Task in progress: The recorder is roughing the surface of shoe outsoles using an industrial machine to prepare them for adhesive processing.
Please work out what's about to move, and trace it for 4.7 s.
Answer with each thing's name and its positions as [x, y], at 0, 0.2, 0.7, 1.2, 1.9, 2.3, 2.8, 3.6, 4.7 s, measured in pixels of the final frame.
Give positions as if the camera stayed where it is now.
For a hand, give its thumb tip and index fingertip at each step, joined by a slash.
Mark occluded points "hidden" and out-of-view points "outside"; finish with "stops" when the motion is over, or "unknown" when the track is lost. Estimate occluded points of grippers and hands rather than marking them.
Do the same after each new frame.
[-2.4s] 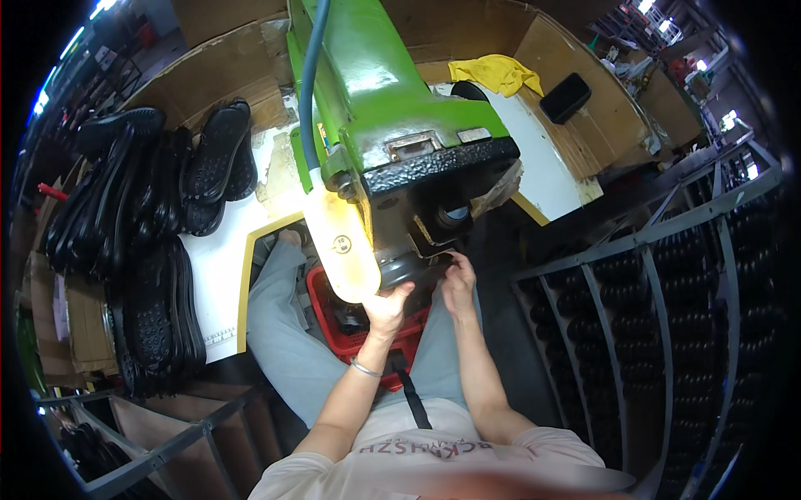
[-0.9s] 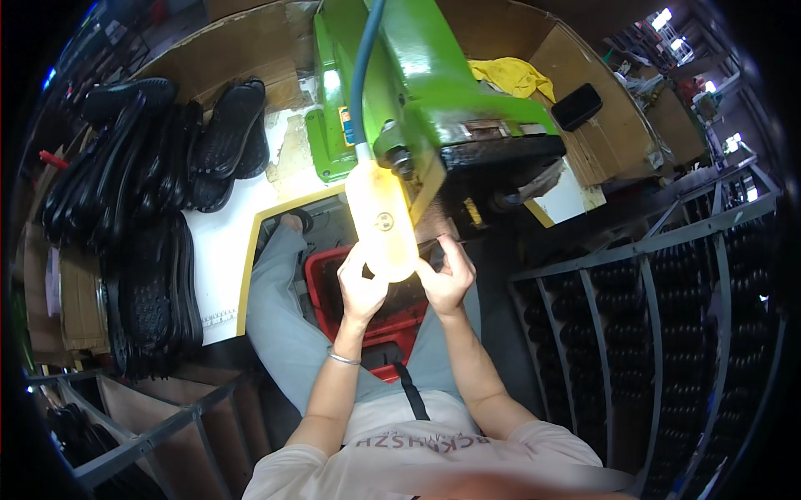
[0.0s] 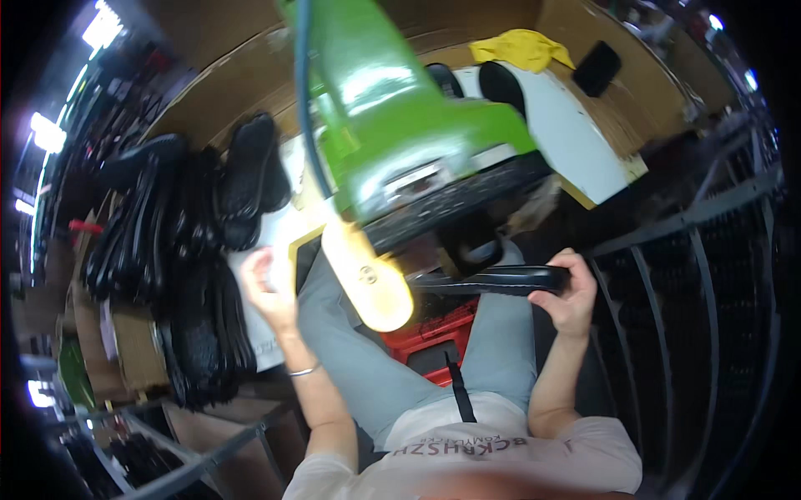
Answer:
black rubber outsole: [488, 280] [575, 215] [450, 98] hidden hidden hidden [484, 93] stops
black rubber outsole: [247, 165] [247, 165] [290, 347] [455, 270] [387, 296] [454, 268] [451, 270] [398, 290] [445, 267]
left hand: [294, 267]/[283, 254] [246, 217]/[230, 195] [301, 356]/[283, 346] [410, 313]/[391, 298] [337, 330]/[332, 314] [415, 292]/[401, 277] [442, 281]/[422, 267] [351, 316]/[332, 312] [442, 284]/[413, 267]
right hand: [526, 290]/[549, 263] [555, 250]/[595, 230] [441, 149]/[447, 125] [533, 242]/[535, 198] [436, 274]/[476, 232] [424, 281]/[455, 247] [468, 270]/[471, 247] [475, 271]/[507, 228] [487, 261]/[494, 246]

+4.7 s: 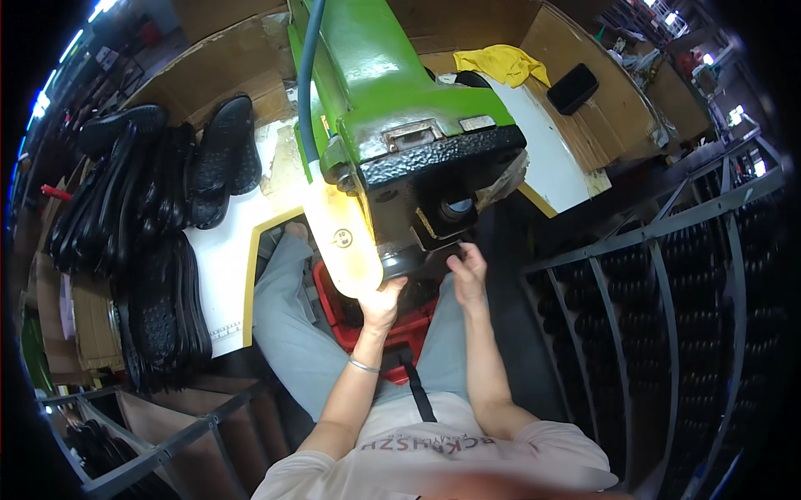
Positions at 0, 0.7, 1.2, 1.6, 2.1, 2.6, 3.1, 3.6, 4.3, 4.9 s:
black rubber outsole: [407, 260] [310, 298] [425, 251] [398, 257] [366, 328] [514, 138] [477, 109] [470, 78] stops
black rubber outsole: [223, 144] [223, 144] [223, 144] [223, 144] [223, 144] [223, 144] [197, 264] [397, 285] [345, 279] [411, 255]
left hand: [402, 276]/[375, 257] [297, 341]/[280, 317] [414, 270]/[395, 244] [354, 294]/[336, 274] [379, 376]/[370, 372] [198, 202]/[203, 183] [200, 303]/[182, 289] [341, 335]/[327, 309] [304, 306]/[286, 290] [391, 275]/[382, 262]
right hand: [448, 259]/[455, 245] [397, 276]/[424, 230] [519, 239]/[548, 215] [460, 248]/[495, 212] [415, 315]/[413, 286] [510, 148]/[510, 129] [488, 142]/[499, 125] [459, 262]/[478, 209] [416, 259]/[455, 211] [400, 269]/[426, 235]

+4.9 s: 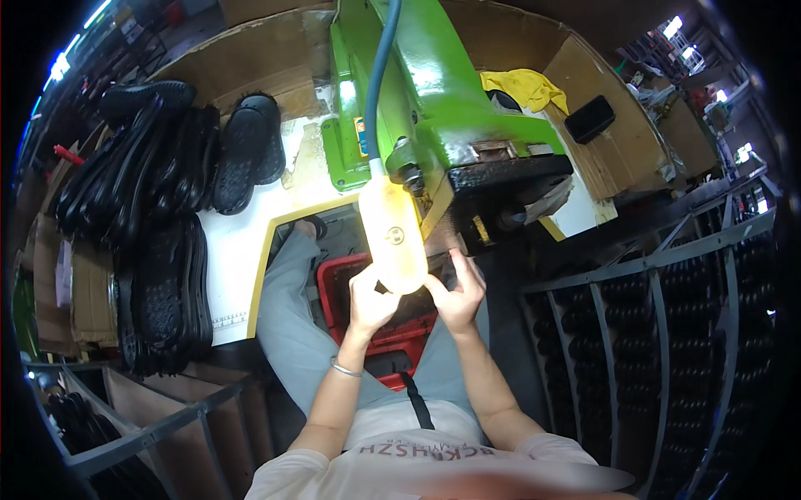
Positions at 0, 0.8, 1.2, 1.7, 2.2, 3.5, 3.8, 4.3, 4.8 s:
black rubber outsole: [432, 262] [428, 278] [395, 288] [388, 280] [367, 272] [430, 276] [431, 270] [369, 289] [463, 258]
left hand: [408, 281]/[401, 266] [432, 299]/[416, 282] [410, 306]/[392, 281] [402, 297]/[386, 281] [399, 285]/[386, 275] [424, 282]/[404, 268] [402, 293]/[383, 269] [317, 307]/[297, 294] [429, 269]/[402, 255]
right hand: [418, 275]/[448, 245] [444, 285]/[462, 240] [443, 285]/[464, 246] [483, 265]/[491, 244] [447, 261]/[468, 235] [462, 279]/[468, 265] [488, 266]/[508, 245] [445, 279]/[472, 242] [523, 259]/[559, 236]

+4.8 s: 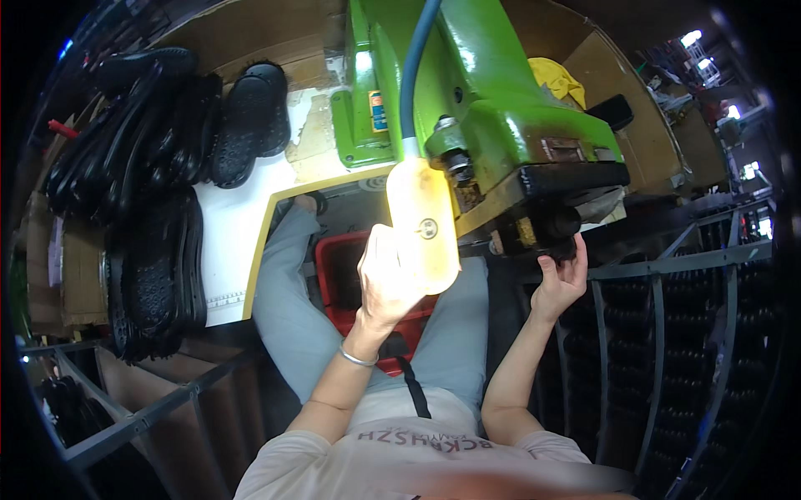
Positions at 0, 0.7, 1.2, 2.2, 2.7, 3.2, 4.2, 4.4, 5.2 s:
black rubber outsole: [476, 247] [381, 270] [439, 257] [413, 259] [477, 283] [460, 97] hidden hidden hidden
black rubber outsole: [240, 131] [240, 131] [240, 131] [240, 131] [240, 131] [223, 248] [445, 251] [386, 261] [436, 248]
left hand: [440, 257]/[414, 241] [347, 287]/[317, 283] [413, 270]/[396, 250] [323, 290]/[306, 267] [340, 260]/[338, 239] [241, 242]/[225, 232] [390, 282]/[375, 264] [360, 286]/[344, 267] [401, 262]/[391, 251]
right hand: [535, 253]/[573, 232] [449, 266]/[485, 230] [429, 267]/[455, 238] [452, 260]/[501, 231] [487, 286]/[498, 249] [484, 119]/[486, 105] [501, 237]/[542, 212] [476, 242]/[515, 213] [415, 262]/[456, 239]

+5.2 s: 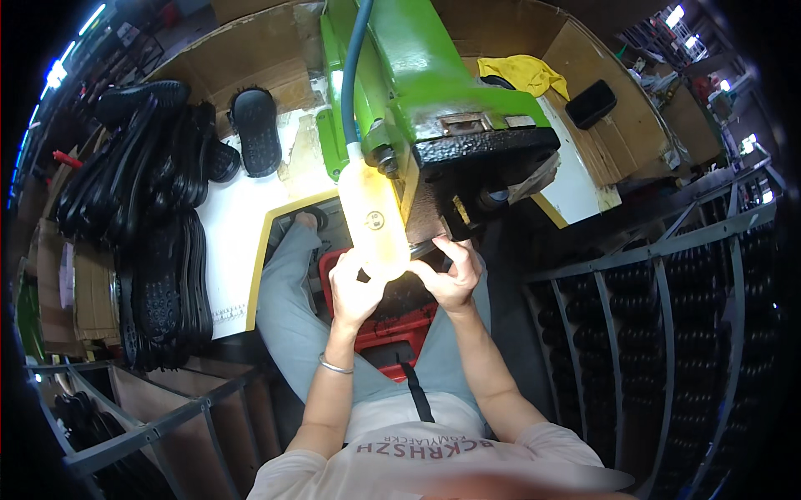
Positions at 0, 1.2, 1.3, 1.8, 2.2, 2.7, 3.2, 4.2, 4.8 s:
black rubber outsole: [421, 250] [443, 254] [444, 252] [436, 249] [378, 262] [365, 266] [423, 257] [394, 300] [515, 111]
left hand: [391, 267]/[380, 257] [441, 266]/[415, 254] [440, 262]/[422, 251] [396, 269]/[382, 247] [324, 287]/[301, 277] [332, 293]/[325, 275] [424, 273]/[398, 253] [385, 340]/[383, 333] [272, 164]/[259, 147]
right hand: [402, 266]/[438, 239] [478, 253]/[495, 232] [465, 257]/[479, 238] [505, 241]/[540, 217] [459, 260]/[496, 222] [418, 262]/[437, 240] [440, 259]/[440, 243] [431, 285]/[430, 259] [522, 133]/[522, 115]

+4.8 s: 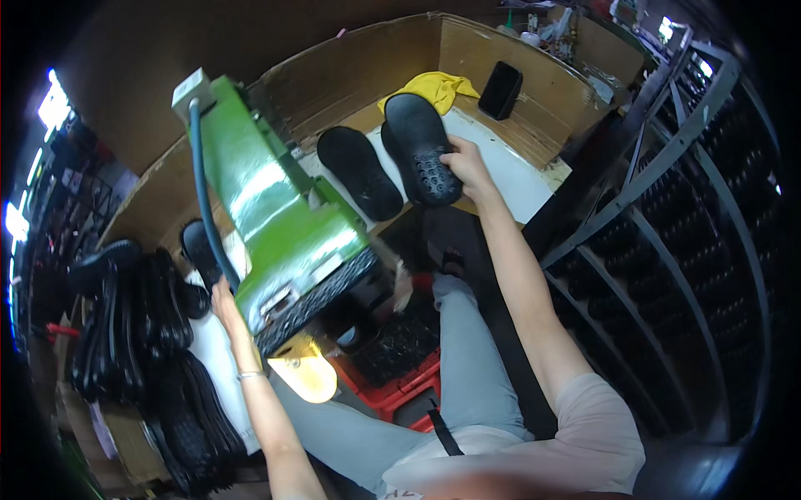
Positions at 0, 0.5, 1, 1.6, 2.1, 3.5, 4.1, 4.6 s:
black rubber outsole: [422, 147] [419, 156] [393, 145] stops
black rubber outsole: [205, 254] [245, 312] [369, 355] [348, 349] [374, 331] [358, 346] [379, 330] [359, 343]
left hand: [239, 282]/[222, 272] [277, 364]/[259, 356] [355, 392]/[335, 382] [317, 393]/[302, 386] [364, 343]/[348, 335] [302, 388]/[286, 383] [356, 358]/[344, 352] [353, 361]/[332, 350]
right hand: [442, 162]/[436, 142] [445, 161]/[444, 140] [436, 305]/[450, 259] [395, 322]/[414, 268] [376, 330]/[389, 299] [407, 324]/[431, 276] [380, 345]/[397, 306] [387, 340]/[404, 295]

